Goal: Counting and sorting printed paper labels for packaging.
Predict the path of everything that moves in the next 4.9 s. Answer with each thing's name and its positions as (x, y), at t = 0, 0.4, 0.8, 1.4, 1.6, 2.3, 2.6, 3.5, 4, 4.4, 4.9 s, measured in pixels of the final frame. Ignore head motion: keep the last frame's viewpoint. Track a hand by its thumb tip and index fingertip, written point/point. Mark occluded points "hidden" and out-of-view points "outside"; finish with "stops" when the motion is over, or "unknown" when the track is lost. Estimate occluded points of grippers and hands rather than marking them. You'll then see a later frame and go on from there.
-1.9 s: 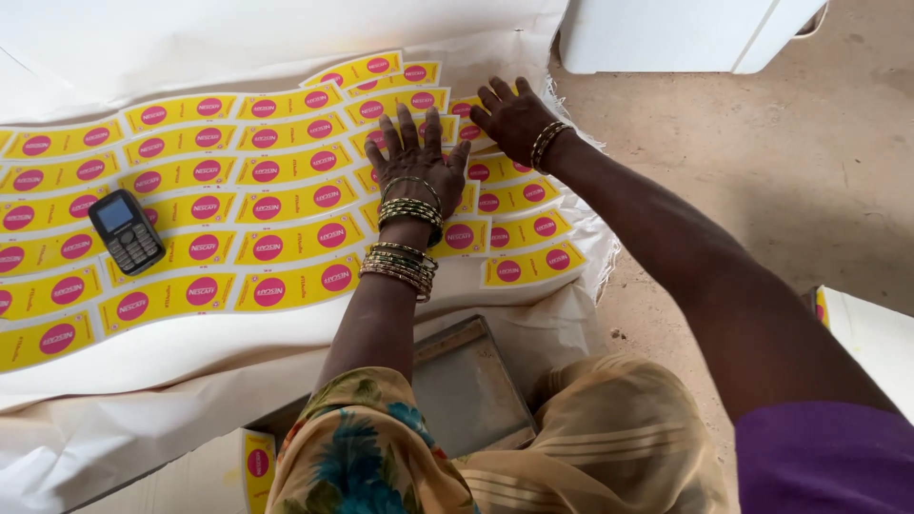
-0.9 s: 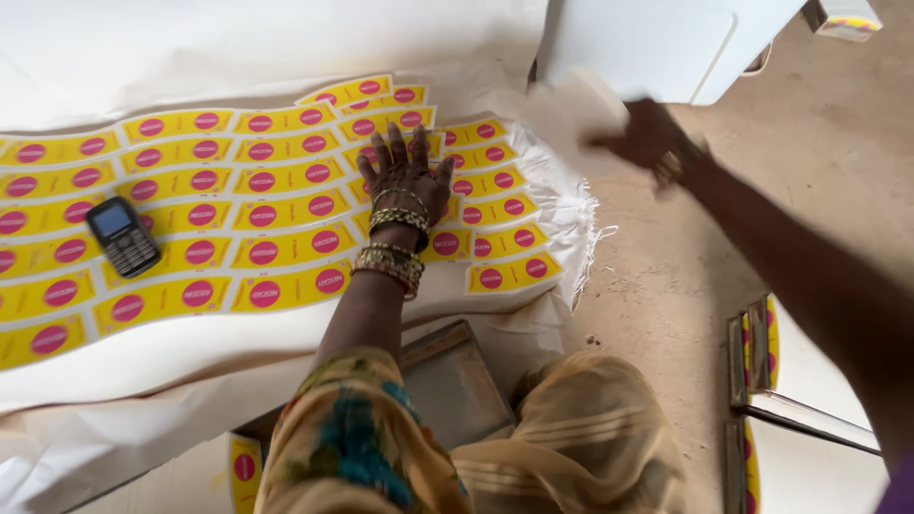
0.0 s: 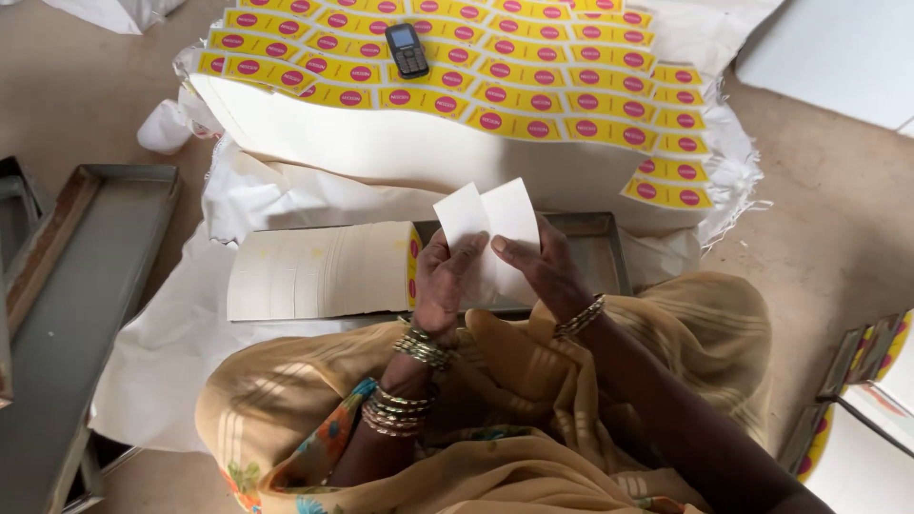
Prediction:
bundle of yellow printed labels: (488, 236) (467, 222) (487, 235) (470, 253) (458, 230) (477, 231) (477, 242) (542, 207) (448, 226) (456, 216) (484, 236)
left hand: (476, 238)/(477, 229) (493, 257)/(491, 241) (491, 258)/(476, 218) (447, 224)/(454, 218) (466, 248)/(452, 226) (482, 254)/(463, 211) (450, 223)/(459, 219) (414, 196)/(412, 189) (410, 209)/(434, 206) (450, 205)/(449, 197) (471, 253)/(453, 222)
right hand: (498, 243)/(500, 221) (487, 238)/(494, 190) (474, 267)/(505, 213) (494, 240)/(478, 236) (478, 250)/(490, 234) (470, 278)/(498, 225) (501, 223)/(485, 224) (575, 185)/(564, 177) (446, 216)/(448, 200) (472, 257)/(472, 234) (500, 261)/(501, 230)

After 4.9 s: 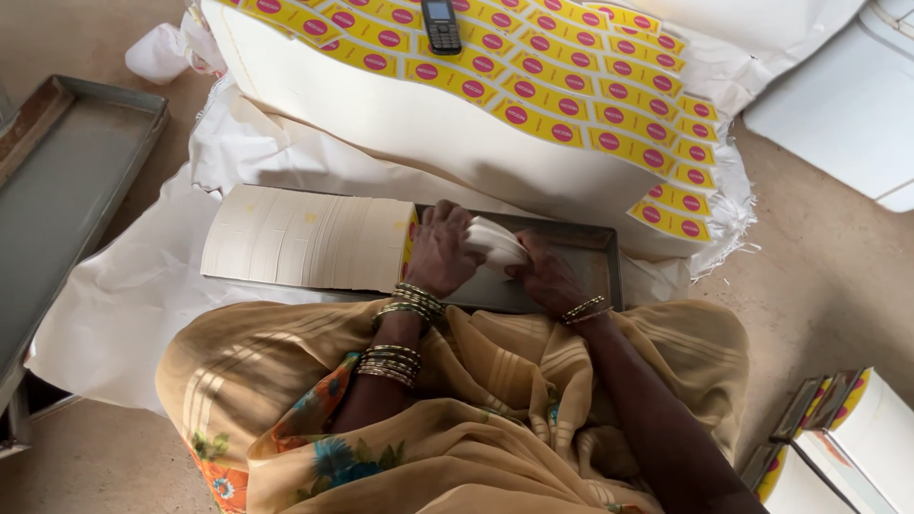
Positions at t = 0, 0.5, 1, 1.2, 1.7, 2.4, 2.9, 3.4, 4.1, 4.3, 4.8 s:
bundle of yellow printed labels: (496, 243) (505, 262) (509, 245) (523, 247) (505, 258) (500, 245) (498, 248) (494, 263) (425, 239) (406, 249) (418, 248)
left hand: (480, 258)/(468, 223) (474, 297)/(478, 244) (485, 275)/(481, 251) (493, 273)/(485, 246) (478, 267)/(482, 241) (501, 265)/(501, 230) (475, 260)/(472, 232) (459, 262)/(467, 243) (368, 223)/(354, 205) (382, 228)/(368, 211) (388, 245)/(372, 230)
right hand: (508, 271)/(513, 239) (521, 286)/(525, 222) (518, 258)/(522, 197) (536, 266)/(546, 204) (522, 277)/(522, 223) (510, 271)/(519, 238) (514, 266)/(522, 231) (512, 286)/(510, 250) (406, 256)/(440, 250) (382, 278)/(422, 241) (405, 243)/(434, 194)

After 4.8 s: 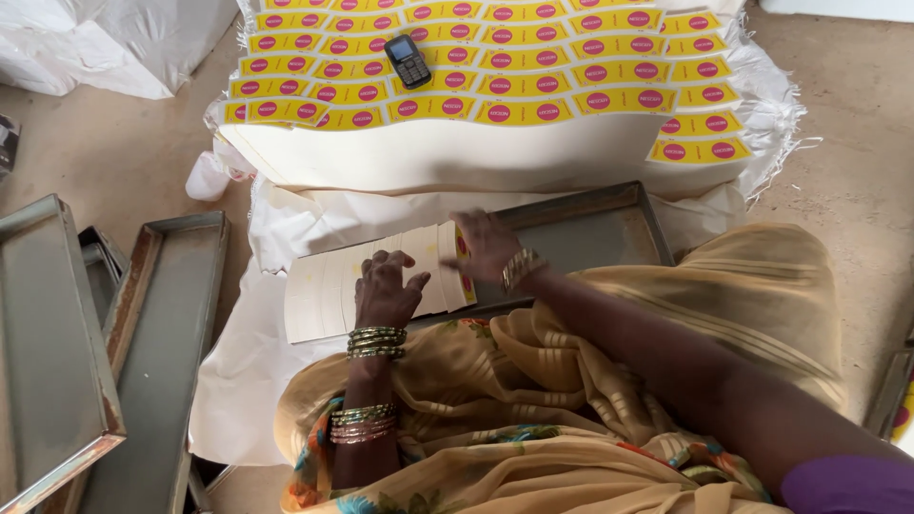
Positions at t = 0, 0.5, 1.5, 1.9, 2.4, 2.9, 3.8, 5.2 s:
left hand: (425, 274)/(408, 264) (430, 277)/(412, 269) (449, 286)/(421, 252) (440, 287)/(420, 266) (518, 155)/(511, 137) (664, 88)/(635, 46) (642, 99)/(625, 59) (635, 104)/(620, 60)
right hand: (442, 265)/(453, 212) (446, 244)/(441, 231) (458, 259)/(470, 254) outside (887, 448)/(867, 431) (692, 242)/(704, 228) (670, 135)/(675, 105) (657, 173)/(644, 150)

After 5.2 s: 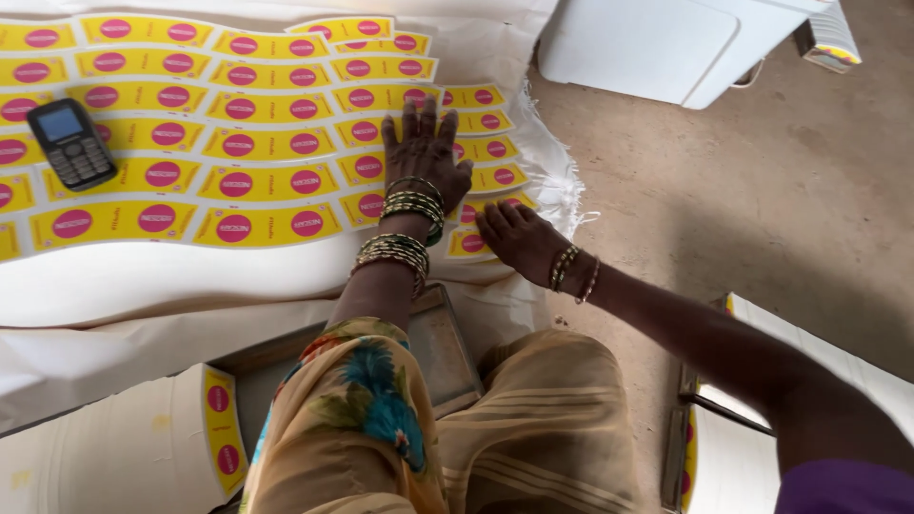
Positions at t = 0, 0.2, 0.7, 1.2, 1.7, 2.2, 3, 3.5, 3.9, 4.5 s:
bundle of yellow printed labels: (493, 211) (491, 218) (485, 219) (494, 221) (491, 222) (573, 322) (369, 367) (355, 366) (344, 370) (251, 399)
bundle of yellow printed labels: hidden hidden hidden hidden (502, 252) (519, 234) stops
left hand: (470, 163)/(451, 109) (468, 160)/(451, 108) (463, 173)/(445, 120) (474, 172)/(457, 117) (472, 170)/(456, 122) (471, 166)/(455, 115) (354, 411)/(339, 384) (339, 397)/(320, 374) (320, 384)/(312, 355) (159, 371)/(124, 362)
right hand: (498, 239)/(483, 214) (492, 225)/(488, 216) (493, 255)/(477, 222) (509, 249)/(496, 215) (517, 233)/(514, 236) (608, 340)/(593, 295) (394, 386)/(386, 358) (370, 401)/(343, 366) (347, 410)/(339, 381) (218, 460)/(261, 389)

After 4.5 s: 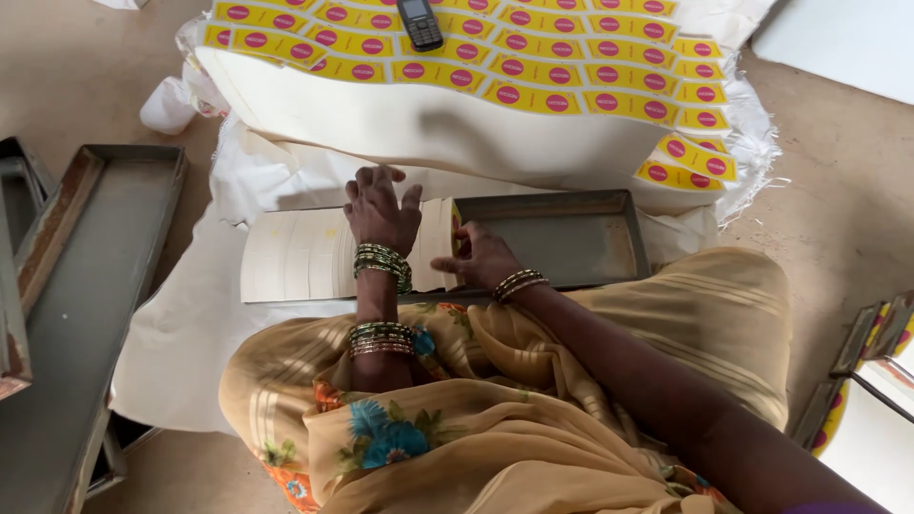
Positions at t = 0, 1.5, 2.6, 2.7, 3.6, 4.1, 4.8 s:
bundle of yellow printed labels: (695, 157) (674, 152) (652, 130) (663, 132) (535, 237) (530, 228) (526, 232)
left hand: (415, 190)/(397, 179) (443, 224)/(432, 215) (639, 94)/(632, 67) (633, 102)/(624, 69) (515, 267)/(514, 237) (508, 257)/(505, 232) (524, 238)/(507, 220)
right hand: (432, 264)/(457, 236) (678, 172)/(675, 144) (657, 140)/(660, 137) (654, 146)/(657, 142) (555, 250)/(542, 222) (544, 238)/(541, 205) (538, 256)/(545, 236)

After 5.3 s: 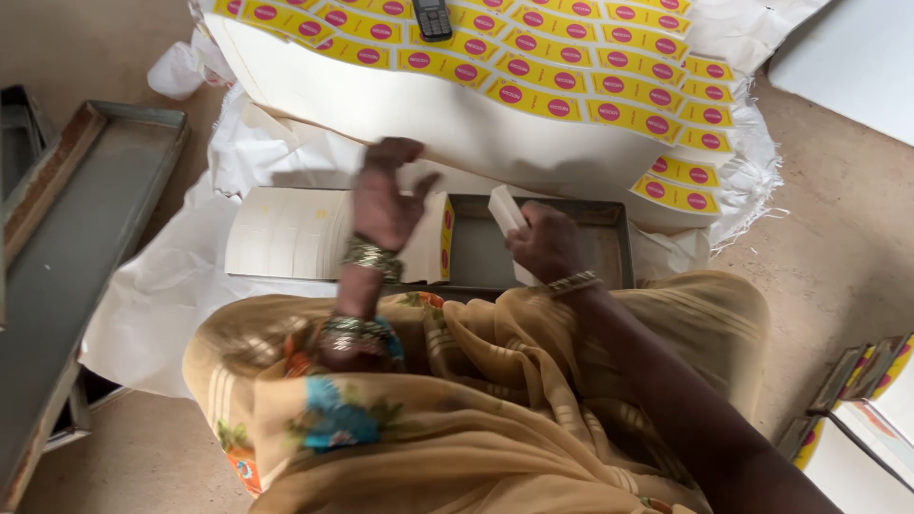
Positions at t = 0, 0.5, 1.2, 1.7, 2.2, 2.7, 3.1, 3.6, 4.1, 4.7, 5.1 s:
bundle of yellow printed labels: (510, 221) (445, 238) hidden hidden hidden hidden hidden hidden hidden hidden hidden
bundle of yellow printed labels: hidden hidden (707, 113) (707, 113) (707, 113) (703, 114) (707, 101) (695, 117) (702, 103) (784, 244) (580, 257)
left hand: (435, 174)/(420, 150) (397, 179)/(390, 180) (414, 198)/(407, 199) (704, 108)/(691, 81) (715, 103)/(682, 77) (710, 104)/(685, 83) (715, 98)/(681, 81) (696, 105)/(677, 84) (695, 94)/(677, 78) (673, 167)/(680, 183) (563, 235)/(564, 232)
right hand: (510, 233)/(521, 222) (439, 236)/(461, 221) (510, 228)/(519, 202) (719, 167)/(735, 140) (709, 163)/(711, 133) (690, 144)/(693, 115) (677, 126)/(681, 129) (687, 152)/(689, 120) (691, 128)/(692, 105) (807, 266)/(786, 250) (603, 252)/(589, 237)

